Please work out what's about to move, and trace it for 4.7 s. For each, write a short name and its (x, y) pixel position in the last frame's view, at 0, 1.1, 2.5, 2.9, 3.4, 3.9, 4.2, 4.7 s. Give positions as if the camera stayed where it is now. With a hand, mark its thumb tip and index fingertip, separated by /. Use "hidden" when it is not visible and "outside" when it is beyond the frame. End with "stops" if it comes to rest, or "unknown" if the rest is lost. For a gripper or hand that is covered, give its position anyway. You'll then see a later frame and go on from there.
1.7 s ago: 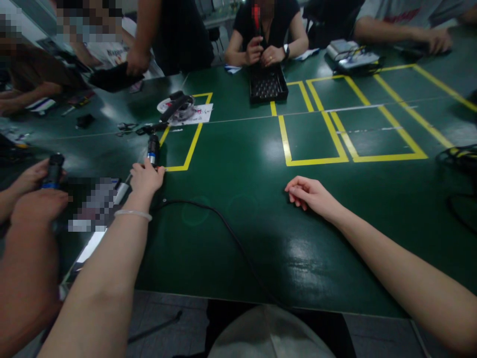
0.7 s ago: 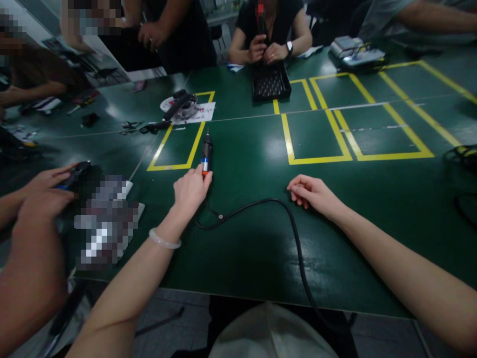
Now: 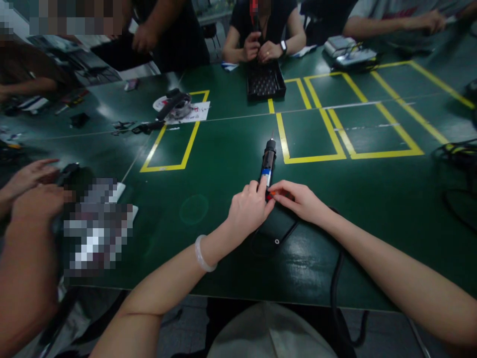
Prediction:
black corded electric screwdriver with blue label: (266, 173) (267, 173) (267, 173) (239, 171) (182, 159) (162, 153) (161, 152) (197, 160)
left hand: (273, 199)/(266, 177) (272, 207)/(266, 179) (273, 203)/(265, 175) (243, 198)/(235, 172) (190, 177)/(178, 165) (173, 164)/(159, 158) (172, 163)/(156, 158) (201, 177)/(192, 168)
right hand: (275, 198)/(268, 194) (274, 201)/(277, 195) (282, 193)/(281, 194) (290, 183)/(289, 186) (288, 185)/(287, 188) stops

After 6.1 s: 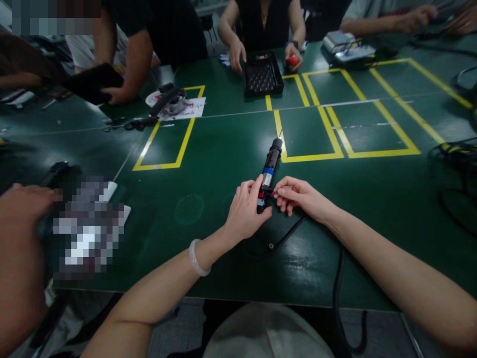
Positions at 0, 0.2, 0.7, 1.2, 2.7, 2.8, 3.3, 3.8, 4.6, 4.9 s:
black corded electric screwdriver with blue label: (268, 172) (267, 172) (268, 172) (268, 172) (188, 161) (176, 159) (140, 154) (141, 155) (258, 169) (273, 174)
left hand: (269, 207)/(262, 176) (269, 207)/(262, 177) (268, 207)/(263, 178) (271, 207)/(265, 177) (198, 181)/(184, 165) (187, 177)/(173, 163) (154, 162)/(136, 161) (153, 164)/(139, 164) (259, 194)/(253, 172) (274, 208)/(269, 178)
right hand: (276, 191)/(277, 192) (275, 200)/(275, 195) (273, 204)/(275, 196) (272, 203)/(277, 200) (290, 182)/(288, 182) (290, 182)/(288, 182) (289, 183)/(288, 183) (288, 183)/(287, 183) (274, 197)/(264, 189) (275, 194)/(278, 197)

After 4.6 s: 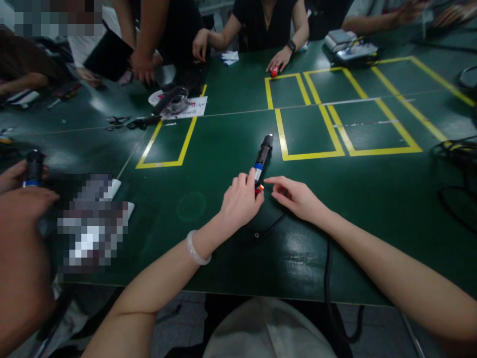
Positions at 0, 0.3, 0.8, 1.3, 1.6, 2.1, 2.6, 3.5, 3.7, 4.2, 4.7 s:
black corded electric screwdriver with blue label: (259, 167) (274, 171) (273, 170) (272, 170) (273, 171) (274, 172) (274, 172) (270, 172) (254, 170) (182, 155) (146, 152)
left hand: (260, 191)/(254, 170) (275, 205)/(269, 175) (270, 207)/(268, 179) (270, 206)/(268, 179) (270, 206)/(268, 179) (272, 207)/(269, 180) (271, 208)/(270, 180) (272, 202)/(266, 176) (255, 198)/(249, 173) (190, 173)/(176, 159) (155, 166)/(137, 159)
right hand: (274, 195)/(265, 187) (275, 191)/(278, 194) (277, 187)/(283, 193) (276, 200)/(277, 198) (275, 200)/(278, 194) (275, 204)/(280, 200) (274, 203)/(279, 195) (282, 192)/(285, 188) (286, 185)/(288, 184) (284, 186)/(284, 186) (284, 188)/(284, 188)

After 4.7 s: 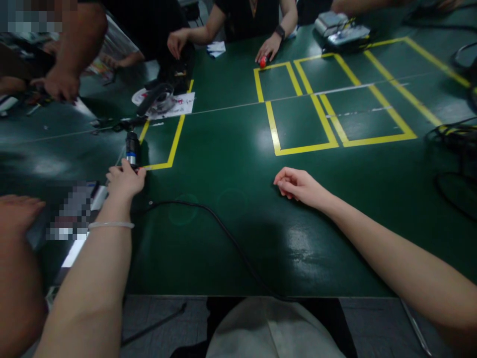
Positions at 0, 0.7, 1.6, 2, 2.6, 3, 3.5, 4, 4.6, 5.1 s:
black corded electric screwdriver with blue label: (132, 155) (141, 157) (251, 163) (259, 164) (258, 164) (259, 164) (259, 165) (261, 164) (252, 165) (180, 161)
left hand: (143, 170)/(124, 163) (154, 166)/(139, 167) (262, 182)/(252, 170) (269, 197)/(259, 170) (268, 199)/(258, 170) (268, 198)/(258, 170) (269, 198)/(258, 170) (273, 193)/(259, 166) (257, 194)/(247, 167) (191, 182)/(177, 166)
right hand: (277, 185)/(277, 185) (276, 186)/(275, 187) (272, 191)/(260, 182) (270, 193)/(266, 188) (270, 186)/(276, 188) (270, 191)/(273, 186) (268, 192)/(273, 186) (269, 191)/(274, 190) (278, 181)/(278, 181) (278, 179)/(278, 180)

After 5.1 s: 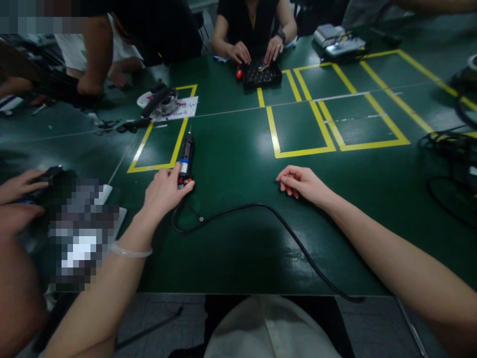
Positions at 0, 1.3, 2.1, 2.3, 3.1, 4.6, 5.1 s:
black corded electric screwdriver with blue label: (184, 161) (154, 154) (246, 163) (267, 167) stops
left hand: (194, 182)/(181, 166) (162, 166)/(152, 164) (249, 186)/(242, 167) (266, 190)/(262, 171) (268, 202)/(265, 173) (275, 199)/(267, 172) (270, 197)/(264, 171)
right hand: (278, 180)/(278, 181) (277, 183)/(277, 184) (271, 190)/(264, 185) (271, 190)/(262, 181) (273, 186)/(279, 190) (276, 199)/(276, 203) (278, 182)/(278, 185)

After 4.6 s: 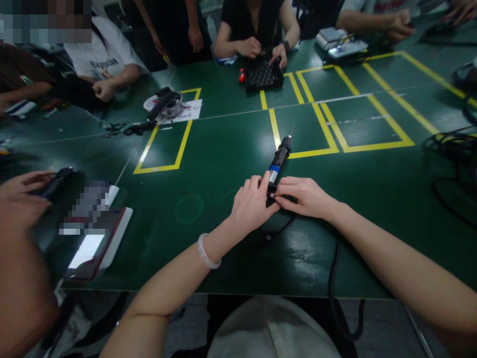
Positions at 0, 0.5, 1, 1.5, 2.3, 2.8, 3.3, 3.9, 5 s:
black corded electric screwdriver with blue label: (275, 170) (272, 170) (229, 166) (169, 157) (146, 155) (155, 158) (207, 164) (263, 170) (263, 171)
left hand: (278, 200)/(269, 174) (272, 198)/(267, 172) (231, 189)/(222, 169) (179, 172)/(165, 164) (165, 169)/(141, 163) (163, 169)/(152, 166) (212, 182)/(204, 170) (265, 195)/(261, 174) (268, 204)/(259, 176)
right hand: (278, 200)/(278, 203) (281, 183)/(281, 186) (280, 184)/(280, 187) (279, 185)/(279, 189) (279, 186)/(279, 190) (278, 186)/(278, 190) (277, 184)/(275, 185) (269, 195)/(260, 190) (271, 201)/(271, 196)

